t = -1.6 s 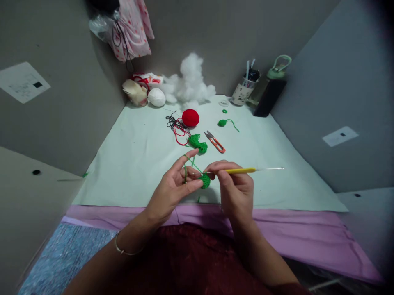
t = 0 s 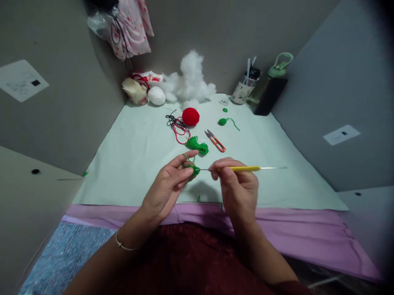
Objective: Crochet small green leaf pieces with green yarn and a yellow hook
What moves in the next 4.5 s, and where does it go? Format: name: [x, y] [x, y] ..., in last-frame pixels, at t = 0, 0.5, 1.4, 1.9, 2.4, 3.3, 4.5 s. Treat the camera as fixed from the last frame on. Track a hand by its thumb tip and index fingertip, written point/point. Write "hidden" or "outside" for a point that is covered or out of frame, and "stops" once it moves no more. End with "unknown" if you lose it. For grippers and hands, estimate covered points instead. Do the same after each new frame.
yellow crochet hook: [243, 169] [242, 163] [244, 168] [245, 167] [240, 202] [235, 172] [248, 179]
right hand: [219, 168]/[211, 167] [223, 163]/[213, 167] [219, 166]/[209, 166] [223, 169]/[213, 169] [213, 182]/[204, 175] [213, 167]/[206, 166] [219, 172]/[209, 169]

